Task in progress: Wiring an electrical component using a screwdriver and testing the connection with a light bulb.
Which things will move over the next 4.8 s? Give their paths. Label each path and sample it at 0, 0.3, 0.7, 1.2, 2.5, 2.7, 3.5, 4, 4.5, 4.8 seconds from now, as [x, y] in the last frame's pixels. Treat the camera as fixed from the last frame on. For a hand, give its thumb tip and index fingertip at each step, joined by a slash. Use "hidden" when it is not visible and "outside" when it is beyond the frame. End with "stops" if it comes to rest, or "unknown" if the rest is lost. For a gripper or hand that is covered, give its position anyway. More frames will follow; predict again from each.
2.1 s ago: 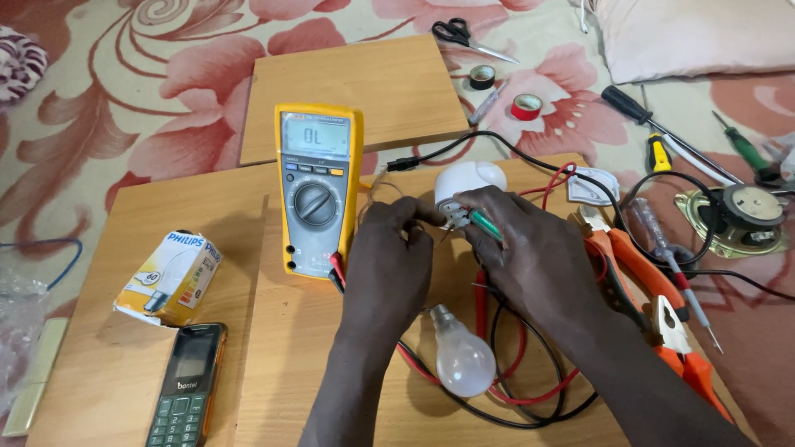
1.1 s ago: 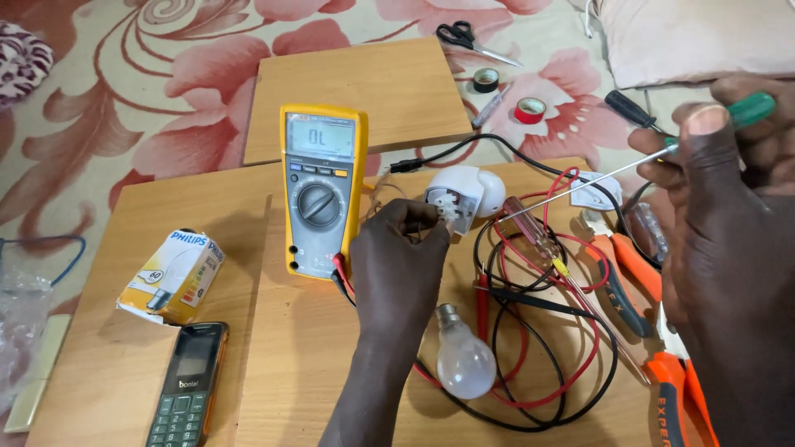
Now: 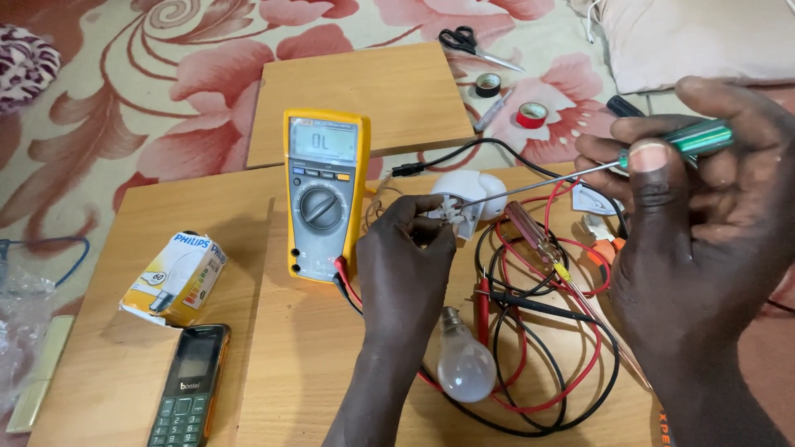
green-handled screwdriver: [602, 166] [598, 169] [594, 172] [592, 176] [585, 186] [589, 185] [577, 187] [586, 188] [528, 234] [512, 240]
left hand: [451, 230]/[444, 204] [448, 227]/[441, 204] [448, 228]/[443, 207] [443, 230]/[442, 210] [437, 233]/[441, 211] [440, 232]/[441, 211] [437, 233]/[436, 211] [436, 234]/[438, 212] [446, 235]/[454, 205] [452, 231]/[470, 221]
right hand: [655, 136]/[690, 100] [646, 139]/[683, 105] [641, 141]/[675, 109] [654, 160]/[682, 104] [642, 162]/[689, 108] [658, 169]/[694, 107] [612, 173]/[685, 108] [627, 166]/[681, 109] [489, 240]/[486, 187] [482, 241]/[474, 207]

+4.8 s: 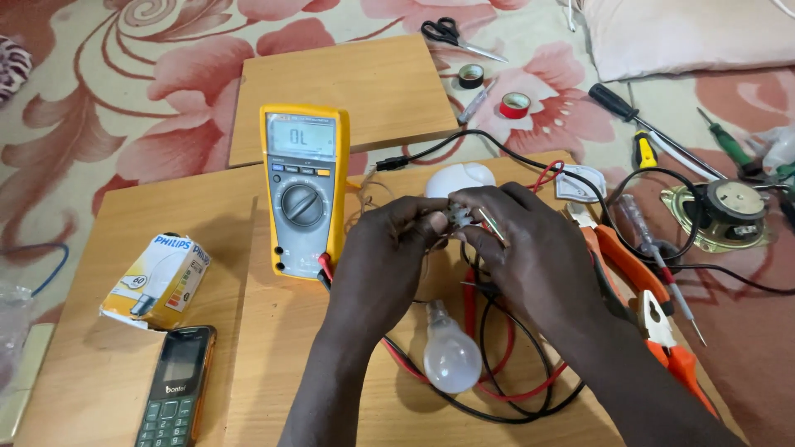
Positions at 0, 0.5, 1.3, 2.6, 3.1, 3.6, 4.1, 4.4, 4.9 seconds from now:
green-handled screwdriver: [494, 228] [491, 227] [482, 229] [585, 168] [583, 167] [575, 170] stops
left hand: [434, 222]/[452, 211] [443, 221]/[447, 228] [440, 235]/[444, 185] [421, 224]/[428, 195] [419, 220]/[423, 195] [417, 223]/[422, 193] [407, 229]/[421, 200] stops
right hand: [465, 232]/[456, 197] [471, 235]/[463, 199] [454, 234]/[453, 201] [636, 140]/[676, 94] [630, 141]/[666, 94] [625, 144]/[649, 110] [620, 141]/[654, 97] [627, 148]/[666, 86] [640, 143]/[659, 99]

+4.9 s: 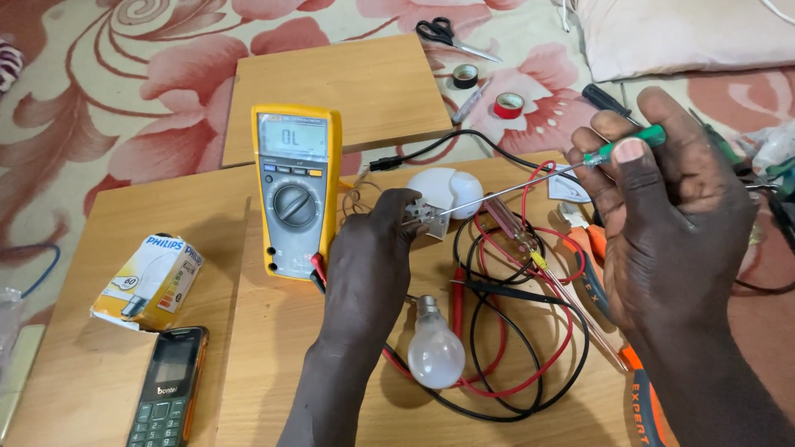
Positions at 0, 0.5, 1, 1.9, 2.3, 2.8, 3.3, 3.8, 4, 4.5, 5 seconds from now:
green-handled screwdriver: [563, 170] [563, 173] [561, 177] [565, 180] [566, 183] [640, 161] [488, 235] [485, 231] stops
left hand: [405, 229]/[414, 198] [397, 230]/[414, 197] [404, 228]/[414, 198] [408, 230]/[417, 198] [417, 229]/[416, 197] [427, 229]/[427, 199] [418, 237]/[432, 210] [441, 233]/[432, 226] [437, 230]/[442, 223] [405, 247]/[419, 238] [419, 244]/[428, 206]
right hand: [627, 145]/[647, 102] [635, 145]/[647, 111] [632, 152]/[646, 117] [633, 153]/[649, 119] [619, 153]/[637, 126] [670, 139]/[683, 101] [459, 237]/[439, 188] [459, 234]/[449, 204] stops

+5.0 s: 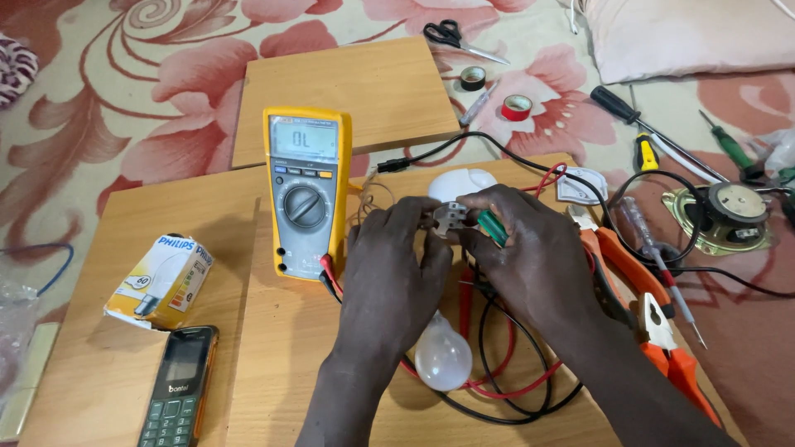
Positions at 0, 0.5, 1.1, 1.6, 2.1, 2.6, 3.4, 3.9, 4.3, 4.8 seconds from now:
green-handled screwdriver: [494, 230] [486, 239] [612, 265] [578, 169] [574, 187] [568, 187] [560, 184] [568, 189] [565, 186] [562, 185]
left hand: [429, 244]/[438, 206] [451, 229]/[443, 185] [420, 226]/[428, 190] [413, 228]/[424, 191] [419, 225]/[421, 190] [417, 225]/[420, 189] [407, 229]/[420, 189] [404, 232]/[423, 190] [402, 235]/[422, 191] [407, 232]/[423, 193]
right hand: [464, 232]/[464, 201] [462, 240]/[449, 186] [656, 121]/[658, 116] [621, 145]/[656, 131] [631, 146]/[645, 130] [621, 148]/[633, 133] [621, 154]/[646, 118] [629, 150]/[645, 121] [633, 153]/[650, 122] [629, 157]/[646, 124]

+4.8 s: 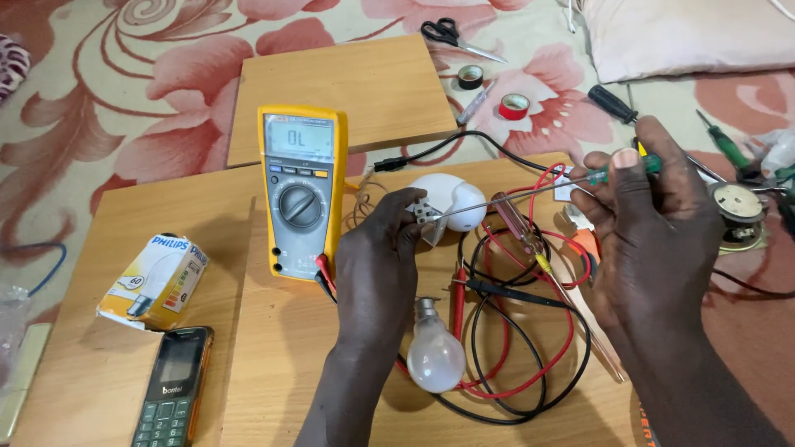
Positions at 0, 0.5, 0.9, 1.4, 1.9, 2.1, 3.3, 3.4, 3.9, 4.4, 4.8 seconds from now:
green-handled screwdriver: [559, 185] [560, 185] [557, 183] [560, 186] [559, 191] [555, 188] [548, 187] [547, 187] [561, 193] [513, 292] [497, 253]
left hand: [403, 232]/[419, 193] [398, 236]/[419, 193] [401, 234]/[418, 192] [398, 237]/[419, 193] [398, 235]/[417, 192] [401, 234]/[419, 193] [391, 236]/[411, 194] [391, 236]/[412, 195] [407, 234]/[419, 192] [428, 226]/[413, 204] [422, 231]/[410, 209]
right hand: [626, 156]/[643, 123] [623, 155]/[642, 123] [621, 163]/[643, 125] [624, 152]/[639, 121] [617, 154]/[634, 124] [629, 156]/[636, 120] [597, 164]/[613, 139] [597, 166]/[614, 141] [638, 171]/[653, 142] [493, 220]/[493, 201] [471, 243]/[483, 224]

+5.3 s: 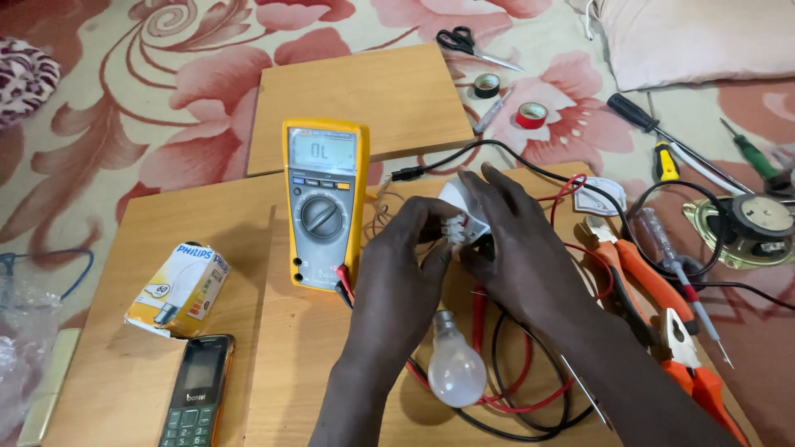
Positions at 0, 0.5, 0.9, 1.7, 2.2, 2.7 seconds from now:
white motion sensor with terminal block: [462, 209] [472, 209] [464, 210] [433, 230] stops
left hand: [450, 246]/[457, 224] [433, 224]/[428, 221] [413, 198]/[425, 183] [396, 186]/[427, 213] [395, 187]/[421, 218] [408, 190]/[418, 229]
right hand: [463, 253]/[466, 174] [454, 245]/[486, 168] [435, 243]/[463, 179] [442, 255]/[456, 209] [451, 252]/[447, 215] [451, 252]/[438, 225]

